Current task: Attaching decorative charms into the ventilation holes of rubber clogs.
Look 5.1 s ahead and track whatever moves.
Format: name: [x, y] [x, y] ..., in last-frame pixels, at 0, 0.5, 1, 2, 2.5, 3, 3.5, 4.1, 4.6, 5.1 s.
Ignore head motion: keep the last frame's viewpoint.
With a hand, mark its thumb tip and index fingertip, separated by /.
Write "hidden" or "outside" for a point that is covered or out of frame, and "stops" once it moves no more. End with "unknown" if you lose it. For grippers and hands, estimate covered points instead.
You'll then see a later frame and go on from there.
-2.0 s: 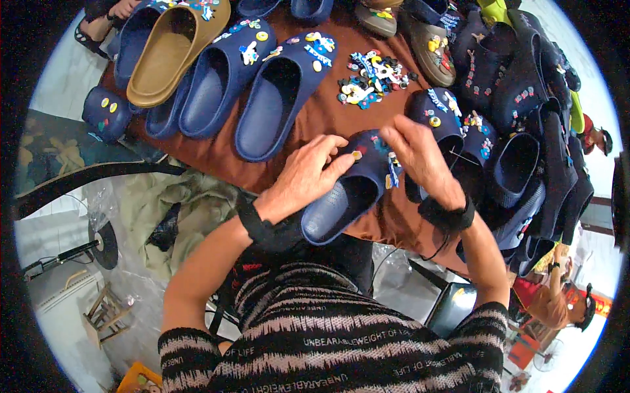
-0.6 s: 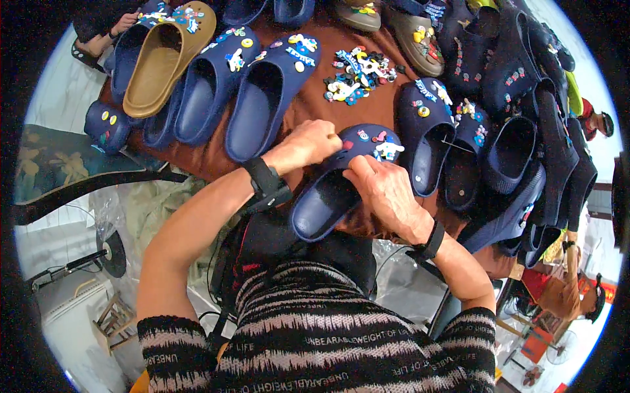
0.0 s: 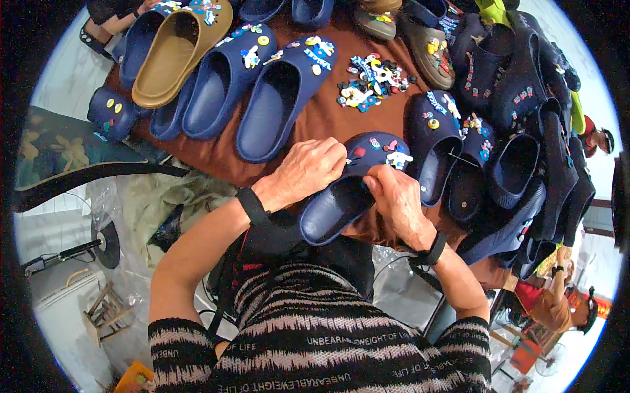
left hand: [340, 160]/[337, 158] [326, 154]/[323, 153] [327, 174]/[326, 165] [339, 184]/[344, 160] [338, 183]/[351, 160] [338, 184]/[345, 162] [339, 183]/[345, 163] [337, 183]/[346, 163] [344, 181]/[355, 151] [343, 181]/[356, 155]
right hand: [364, 180]/[372, 177] [363, 146]/[372, 141] [359, 155]/[365, 146] [368, 161]/[362, 155] [379, 138]/[379, 133] [362, 155]/[362, 147] [368, 163]/[364, 162] [376, 158]/[365, 153] [367, 152]/[357, 147] [367, 157]/[363, 146]

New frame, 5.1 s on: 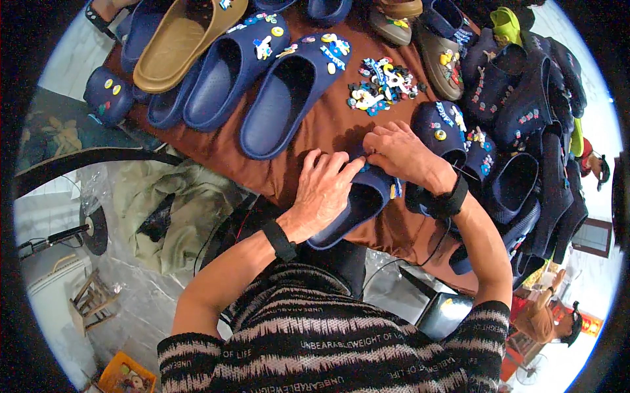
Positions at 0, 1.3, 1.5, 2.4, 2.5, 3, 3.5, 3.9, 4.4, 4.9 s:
left hand: [345, 184]/[362, 159] [348, 184]/[362, 161] [347, 184]/[361, 160] [347, 183]/[365, 157] [346, 181]/[364, 159] [347, 180]/[362, 164] [348, 181]/[361, 162] [348, 183]/[356, 155] [345, 182]/[362, 160] [313, 155]/[318, 140]
right hand: [371, 161]/[369, 150] [370, 157]/[367, 150] [367, 157]/[370, 149] [377, 156]/[371, 150] [375, 160]/[368, 153] [372, 155]/[371, 147] [370, 159]/[361, 153] [380, 140]/[374, 136] [370, 160]/[365, 155] [380, 149]/[375, 145]

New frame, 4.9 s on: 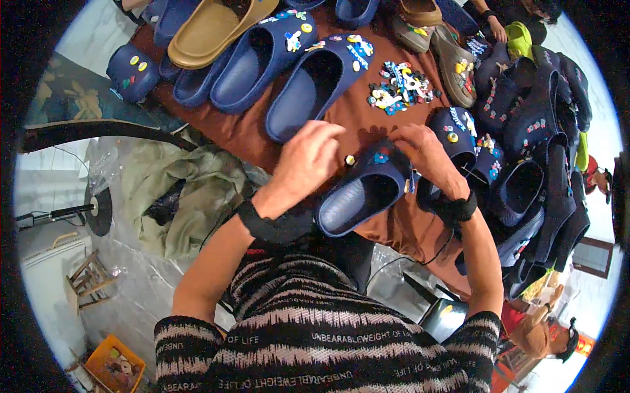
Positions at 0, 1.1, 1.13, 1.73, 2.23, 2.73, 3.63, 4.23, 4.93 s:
small round yellow and white charm: [349, 160] [369, 162] [368, 162] [372, 161] hidden hidden hidden [376, 163] [381, 169]
left hand: [334, 145]/[340, 131] [366, 161]/[360, 160] [365, 160]/[359, 160] [368, 157]/[363, 157] [364, 165]/[366, 160] [369, 167]/[369, 162] [366, 177]/[375, 166] [364, 177]/[375, 156] [366, 181]/[379, 168]
right hand: [396, 146]/[391, 142] [385, 190]/[391, 173] [385, 190]/[392, 173] [386, 188]/[391, 171] [385, 188]/[390, 172] [384, 187]/[389, 171] [384, 186]/[389, 172] [397, 163]/[398, 155] [390, 164]/[391, 157]

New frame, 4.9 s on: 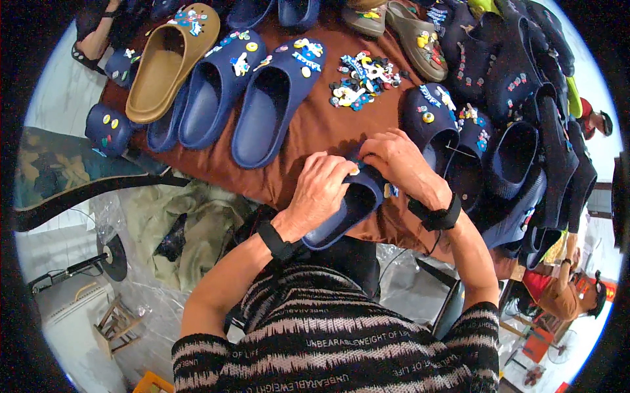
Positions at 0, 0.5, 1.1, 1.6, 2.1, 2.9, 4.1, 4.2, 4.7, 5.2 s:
navy clog with white rabbit and flower charms: [352, 194] [359, 191] [346, 182] stops
small round yellow and white charm: [353, 171] [349, 171] [334, 166] hidden hidden hidden hidden hidden hidden hidden
blue and white Alice banner charm: hidden [407, 172] [407, 172] [400, 154] [388, 149] [378, 155] [384, 157] [385, 158] [381, 157] [376, 155]
left hand: [345, 185]/[353, 170] [336, 184]/[350, 164] [329, 179]/[336, 163] [327, 181]/[333, 159] [324, 178]/[337, 162] [339, 183]/[350, 159] [346, 177]/[367, 162] [344, 178]/[365, 163] [345, 177]/[365, 164] [348, 176]/[370, 156]
right hand: [366, 163]/[365, 155] [361, 222]/[376, 223] [345, 207]/[363, 206] [380, 168]/[382, 162] [365, 155]/[371, 165] [367, 157]/[370, 174] [369, 178]/[368, 178] [370, 174]/[369, 172] [367, 170]/[364, 168] [377, 172]/[376, 169]

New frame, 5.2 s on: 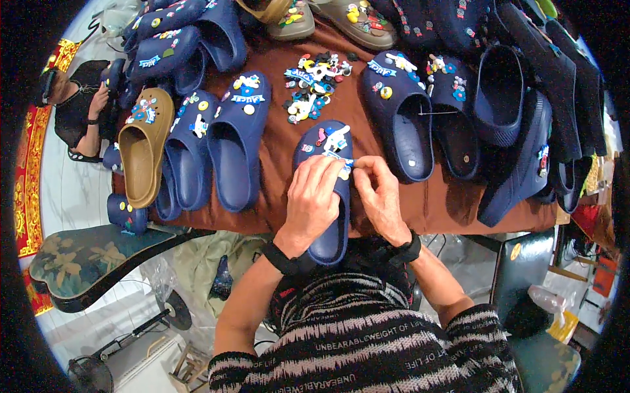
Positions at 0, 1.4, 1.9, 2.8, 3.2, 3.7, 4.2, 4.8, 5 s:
navy clog with white rabbit and flower charms: [325, 189] [326, 189] [325, 189] [329, 189] [330, 190] [334, 189] [348, 187] [313, 187] [223, 145]
left hand: [328, 186]/[339, 160] [326, 186]/[338, 166] [324, 187]/[341, 167] [300, 209]/[283, 180] [315, 195]/[301, 169] [316, 198]/[294, 174] [349, 213]/[305, 170] [290, 212]/[266, 179] [209, 172]/[178, 145]
right hand: [357, 171]/[355, 168] [351, 157]/[352, 167] [346, 157]/[352, 172] [354, 183]/[361, 164] [330, 199]/[336, 159] [345, 195]/[339, 159] [371, 198]/[366, 159] [367, 219]/[370, 195] [366, 223]/[369, 205]

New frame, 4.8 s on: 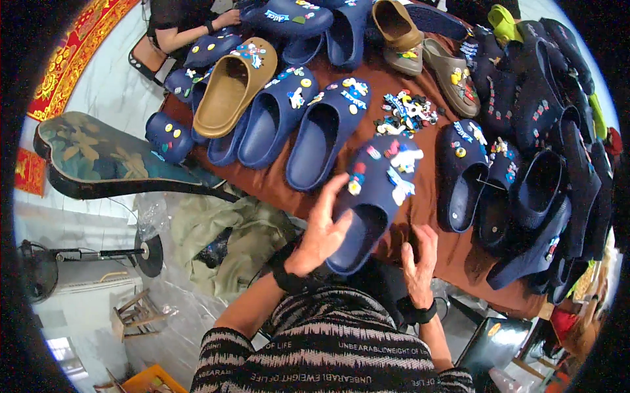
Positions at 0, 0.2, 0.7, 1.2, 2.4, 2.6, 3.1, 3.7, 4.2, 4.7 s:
navy clog with white rabbit and flower charms: [372, 199] [321, 125] [296, 92] [285, 96] [286, 95] [286, 95] [286, 95] [284, 88] [265, 51] [129, 73]
navy clog with Alice banner and yellow charm: [326, 131] [326, 131] [326, 131] [326, 131] [326, 131] [326, 131] [326, 131] [333, 120] [339, 75] [176, 74]
navy clog with girl and heart charms: [577, 182] [577, 182] [577, 182] [577, 182] [501, 168] [438, 190] [405, 207] stops
left hand: [348, 211]/[342, 173] [300, 140]/[286, 101] [264, 99]/[272, 72] [243, 114]/[254, 85] [332, 162]/[345, 142] [327, 156]/[342, 136] [324, 147]/[325, 121] [322, 96]/[311, 94] [291, 55]/[272, 63] [139, 64]/[129, 70]
right hand: [405, 245]/[415, 227] [400, 249]/[408, 235] [402, 248]/[409, 239] [516, 251]/[524, 244] [513, 235]/[522, 209] [444, 238]/[450, 228] [393, 239]/[401, 235] [396, 235]/[405, 233] stops

